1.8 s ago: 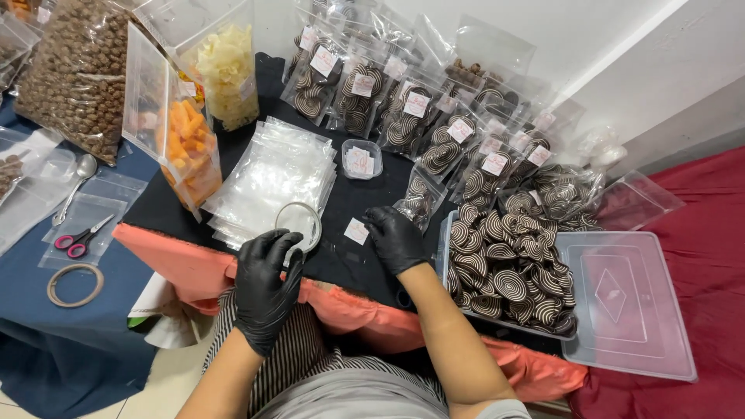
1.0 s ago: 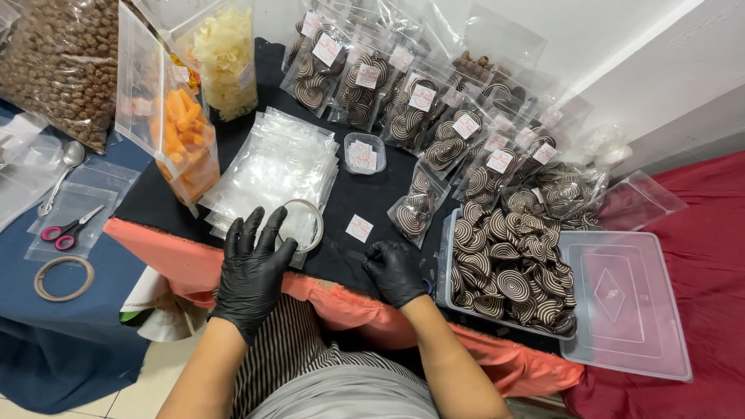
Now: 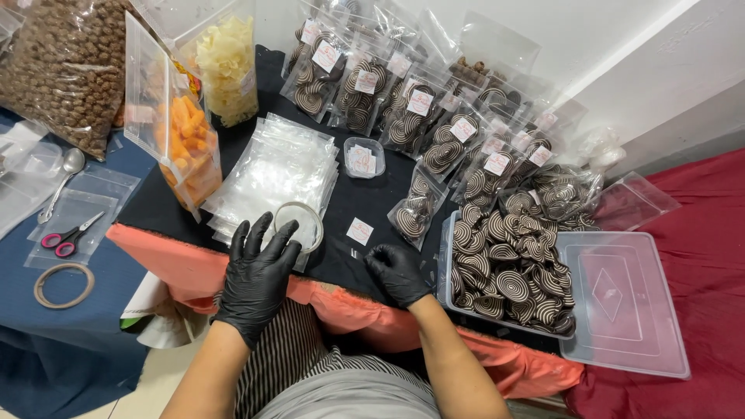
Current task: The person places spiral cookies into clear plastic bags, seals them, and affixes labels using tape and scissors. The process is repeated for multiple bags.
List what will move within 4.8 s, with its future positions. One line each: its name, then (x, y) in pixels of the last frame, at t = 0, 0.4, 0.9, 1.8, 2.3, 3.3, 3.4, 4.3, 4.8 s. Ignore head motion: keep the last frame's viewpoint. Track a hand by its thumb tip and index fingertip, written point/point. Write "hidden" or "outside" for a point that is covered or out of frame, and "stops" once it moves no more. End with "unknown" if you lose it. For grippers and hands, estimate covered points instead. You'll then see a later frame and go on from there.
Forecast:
clear tape roll: (297, 228) (321, 191) (323, 187) (322, 186) (322, 190) (311, 246) (309, 246) hidden hidden
blue-handled scissors: (420, 283) (420, 283) (420, 283) (420, 283) (420, 283) (408, 275) (405, 263) (378, 249) (353, 265)
left hand: (293, 252)/(298, 244) (321, 217)/(333, 212) (330, 218)/(333, 213) (332, 218)/(335, 211) (332, 225)/(331, 219) (321, 281)/(332, 268) (322, 281)/(332, 268) (309, 285)/(315, 253) (327, 284)/(325, 238)
right hand: (365, 258)/(367, 256) (372, 233)/(378, 236) (371, 230)/(377, 236) (374, 228)/(377, 225) (351, 240)/(349, 232) (403, 296)/(407, 269) (395, 285)/(398, 257) (361, 270)/(362, 249) (353, 258)/(337, 282)

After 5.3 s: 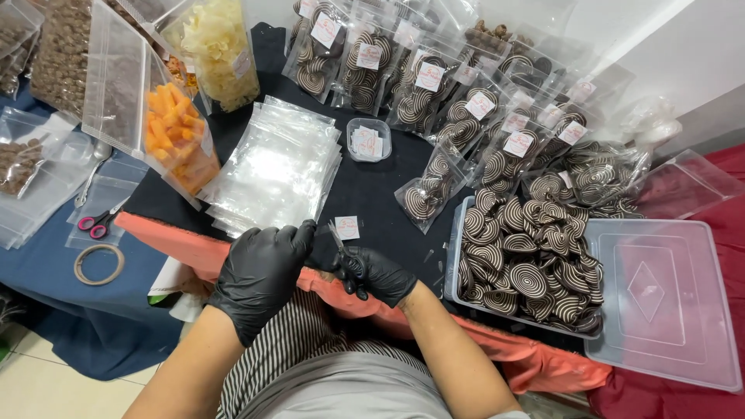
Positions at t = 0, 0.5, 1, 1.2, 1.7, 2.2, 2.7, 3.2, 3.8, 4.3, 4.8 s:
clear tape roll: hidden (274, 232) (264, 210) (260, 211) (266, 205) stops
small white label with red print: (347, 228) (344, 228) (346, 225) (346, 226) (346, 227) (349, 235) (350, 246) (404, 247) (513, 285) (479, 260) (484, 270)
blue-handled scissors: (343, 254) (347, 256) (349, 253) (351, 254) (351, 257) (349, 271) (394, 251) (388, 257) stops
clear bag of spiral cookies: (428, 190) (428, 190) (428, 190) (428, 190) (428, 190) (428, 190) (428, 190) (428, 190) (437, 190) (456, 260) (459, 267)
left hand: (301, 261)/(308, 227) (303, 256)/(312, 232) (274, 241)/(287, 220) (276, 240)/(285, 220) (333, 251)/(319, 223) (342, 246)/(324, 211) (350, 253)/(322, 224) (390, 256)/(363, 218) (452, 195)/(431, 171) (479, 278)/(471, 239) (491, 280)/(481, 246)
right hand: (343, 256)/(337, 267) (340, 267)/(340, 273) (340, 266)/(336, 268) (342, 265)/(341, 269) (343, 271)/(341, 275) (340, 298)/(337, 288) (386, 277)/(402, 264) (405, 259)/(411, 250) (517, 298)/(522, 295) (474, 270)/(479, 267) (480, 275)/(484, 274)

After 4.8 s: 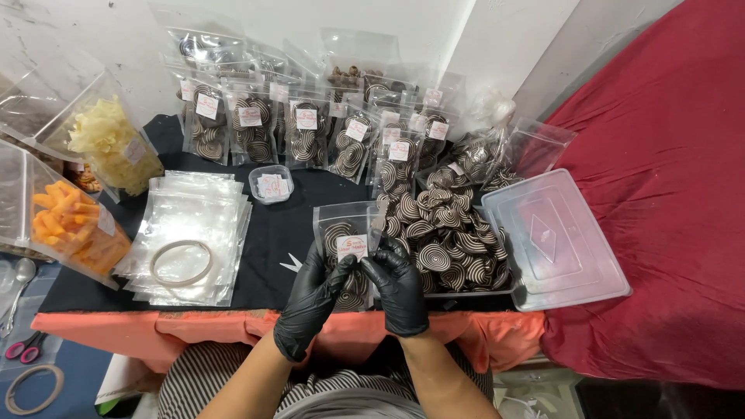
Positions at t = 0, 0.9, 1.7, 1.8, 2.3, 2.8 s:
small white label with red print: (352, 248) (365, 262) (355, 265) (353, 268) (336, 271) (329, 167)
clear bag of spiral cookies: (348, 257) (363, 271) (352, 276) (351, 279) (335, 280) (318, 186)
left hand: (357, 254)/(348, 231) (365, 273)/(363, 243) (337, 269)/(346, 249) (335, 271)/(343, 251) (315, 273)/(321, 251) (260, 252)/(262, 240)
right hand: (358, 256)/(364, 255) (377, 254)/(388, 248) (382, 255)/(380, 246) (363, 261)/(373, 249) (353, 258)/(355, 249) (347, 165)/(352, 159)

